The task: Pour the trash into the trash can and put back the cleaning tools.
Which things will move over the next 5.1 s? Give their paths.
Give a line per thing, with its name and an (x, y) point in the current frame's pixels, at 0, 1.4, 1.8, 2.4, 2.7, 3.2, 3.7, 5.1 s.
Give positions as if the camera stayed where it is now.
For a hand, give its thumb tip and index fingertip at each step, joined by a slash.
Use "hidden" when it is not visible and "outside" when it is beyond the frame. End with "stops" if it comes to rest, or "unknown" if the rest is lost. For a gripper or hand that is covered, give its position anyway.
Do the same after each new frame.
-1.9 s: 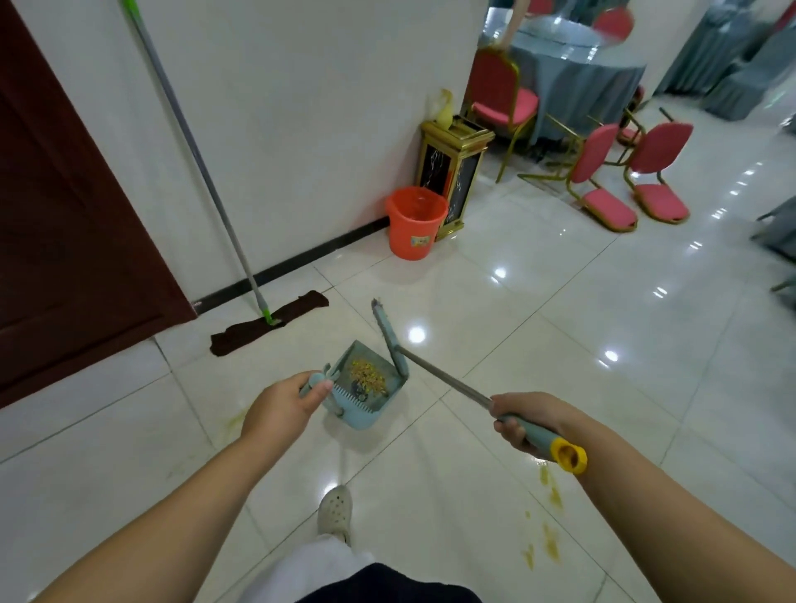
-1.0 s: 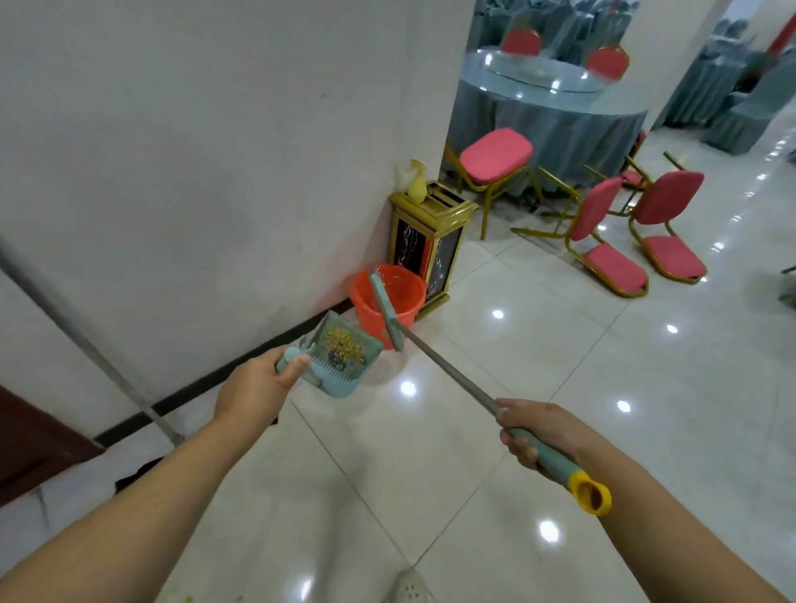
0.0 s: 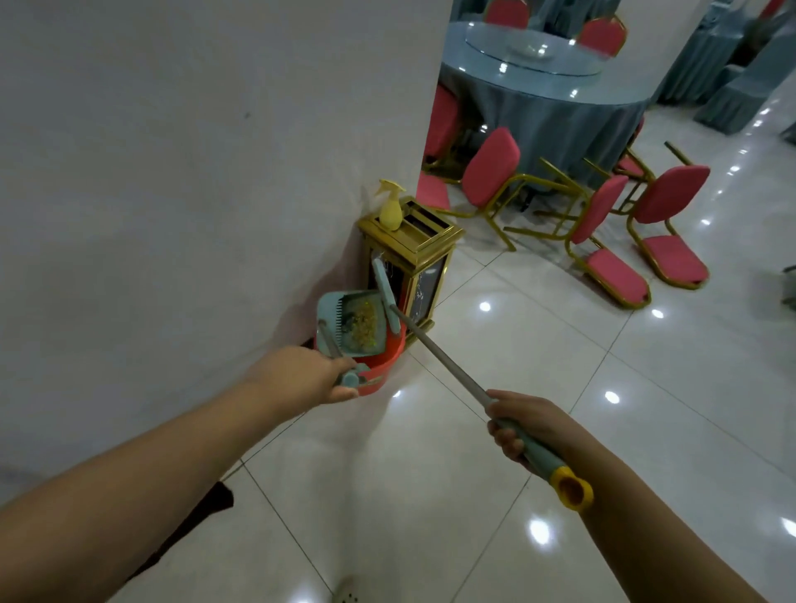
gray-blue long-handled dustpan: (352, 323) (372, 333) (379, 342) (428, 356) (484, 375) (474, 398) (440, 382) (456, 380)
broom with yellow-tipped gray handle: (450, 366) (471, 359) (464, 356) (486, 324) (509, 334) (519, 368) (496, 362) (507, 370)
left hand: (364, 384)/(365, 353) (434, 464)/(429, 445) (463, 445)/(449, 424) (497, 277)/(489, 326) (545, 299)/(545, 339) (512, 330)/(509, 343) (502, 328)/(496, 335) (530, 326)/(539, 336)
right hand: (485, 409)/(476, 395) (570, 402)/(565, 403) (570, 404)/(565, 402) (631, 380)/(606, 374) (668, 384)/(653, 388) (608, 366)/(610, 371) (546, 299)/(542, 308) (566, 281)/(573, 286)

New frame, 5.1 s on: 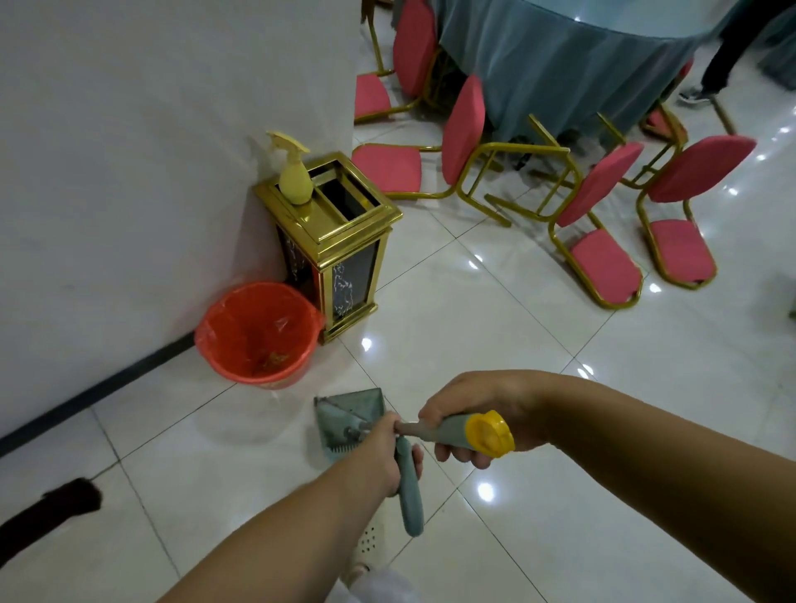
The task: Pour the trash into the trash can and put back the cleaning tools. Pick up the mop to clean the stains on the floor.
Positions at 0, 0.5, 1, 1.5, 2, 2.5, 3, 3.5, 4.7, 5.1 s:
gray-blue long-handled dustpan: (350, 421) (333, 409) (319, 416) (304, 438) stops
broom with yellow-tipped gray handle: (408, 428) (390, 402) (387, 392) (361, 410) stops
flat mop with green grip and brown pad: (44, 516) (44, 516) (44, 516) (44, 516) (44, 516) (44, 516) (44, 516) hidden hidden outside
left hand: (412, 418)/(418, 438) (395, 405)/(410, 416) (373, 396)/(395, 397) (289, 388)/(342, 387) outside outside outside outside outside outside
right hand: (423, 427)/(430, 445) (454, 386)/(440, 388) (440, 411)/(416, 412) (352, 429)/(352, 438) outside outside unknown

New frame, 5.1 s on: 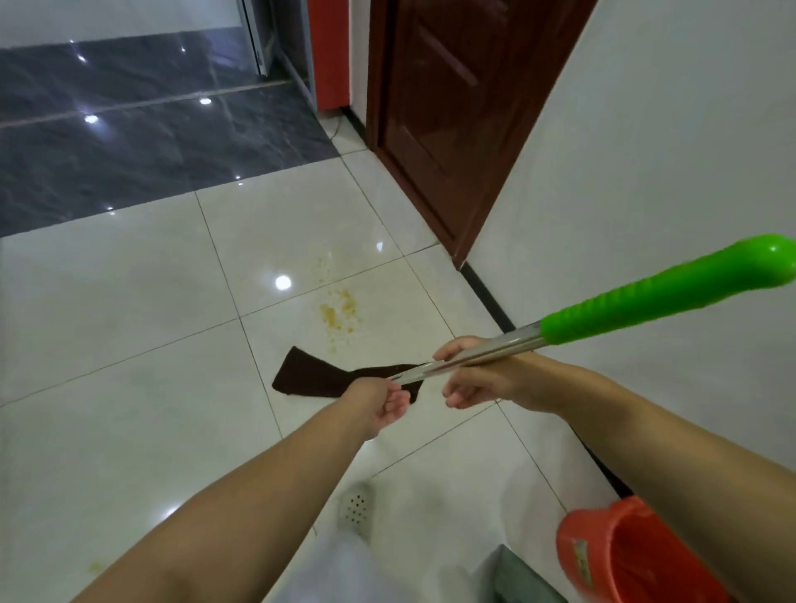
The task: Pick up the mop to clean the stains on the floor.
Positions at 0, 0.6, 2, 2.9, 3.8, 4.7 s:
flat mop with green grip and brown pad: (429, 369) (494, 486) (414, 380) (481, 466) (497, 447) (409, 354)
left hand: (394, 390)/(403, 393) (520, 540)/(528, 555) (407, 348)/(414, 357) (492, 463)/(507, 495) (508, 428)/(516, 432) (400, 317)/(407, 319)
right hand: (445, 375)/(435, 366) outside (420, 371)/(426, 374) (525, 517)/(539, 538) (544, 477)/(539, 476) (412, 329)/(408, 324)

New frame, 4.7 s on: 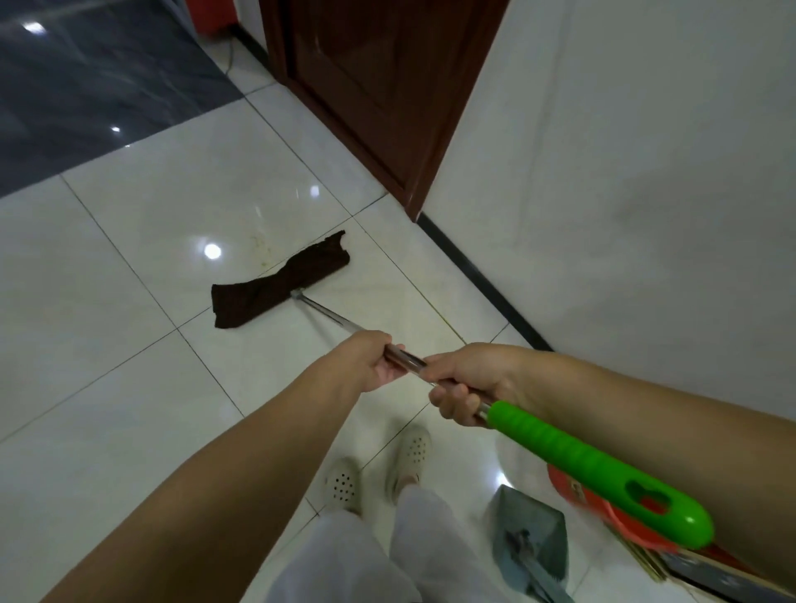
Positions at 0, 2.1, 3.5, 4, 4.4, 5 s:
flat mop with green grip and brown pad: (396, 354) (499, 243) (223, 154) (336, 219) (464, 230) (555, 246)
left hand: (391, 342)/(400, 346) (504, 237)/(511, 240) (222, 163)/(224, 162) (326, 222)/(336, 228) (445, 235)/(458, 238) (534, 253)/(539, 255)

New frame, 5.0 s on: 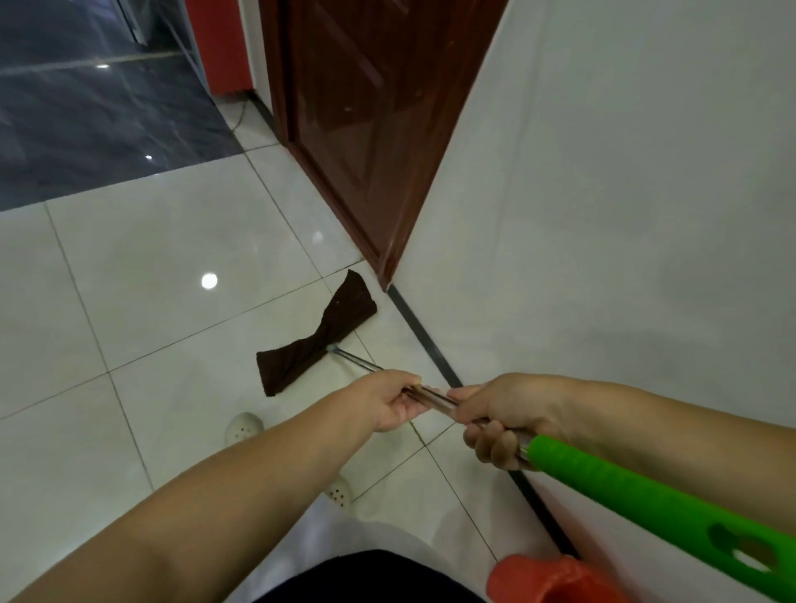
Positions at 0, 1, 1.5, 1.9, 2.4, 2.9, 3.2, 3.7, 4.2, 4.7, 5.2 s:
flat mop with green grip and brown pad: (423, 393) (132, 341) outside outside outside outside outside outside outside outside outside
left hand: (421, 385)/(425, 388) (142, 335)/(143, 337) outside outside outside outside outside outside outside outside outside
right hand: (458, 422)/(435, 402) (137, 348)/(118, 330) outside outside outside outside outside outside outside outside outside

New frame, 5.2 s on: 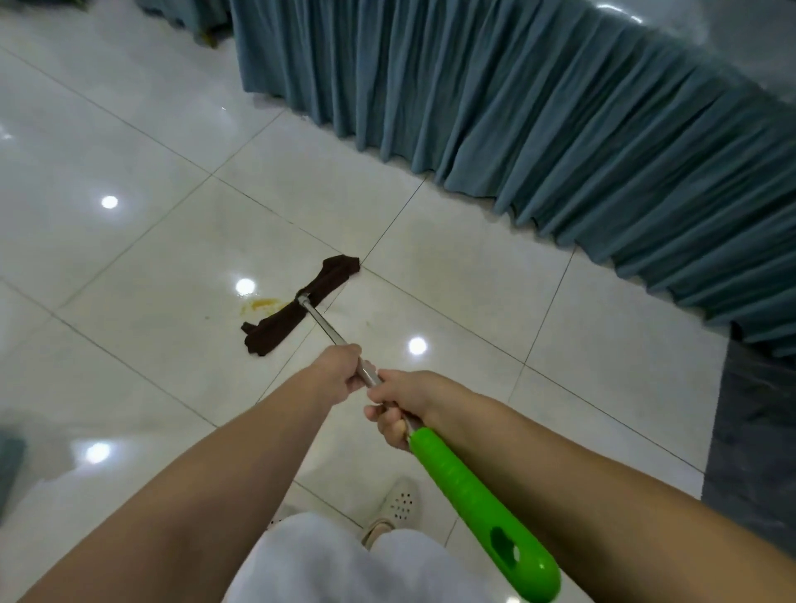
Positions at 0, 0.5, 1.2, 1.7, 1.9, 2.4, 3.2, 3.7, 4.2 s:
flat mop with green grip and brown pad: (366, 372) (481, 415) (550, 424) (426, 300) (370, 270) (329, 239) (518, 272) (453, 305) (295, 323)
left hand: (359, 349)/(363, 355) (463, 387)/(468, 394) (528, 403)/(531, 406) (410, 293)/(411, 299) (358, 268)/(360, 271) (318, 244)/(325, 241) (497, 278)/(509, 271) (421, 310)/(437, 303) (284, 322)/(286, 319)
right hand: (374, 400)/(361, 383) (519, 454)/(507, 419) (604, 463)/(564, 417) (458, 301)/(433, 289) (393, 264)/(377, 262) (344, 234)/(329, 215) (561, 263)/(530, 272) (487, 305)/(477, 291) (312, 327)/(281, 315)

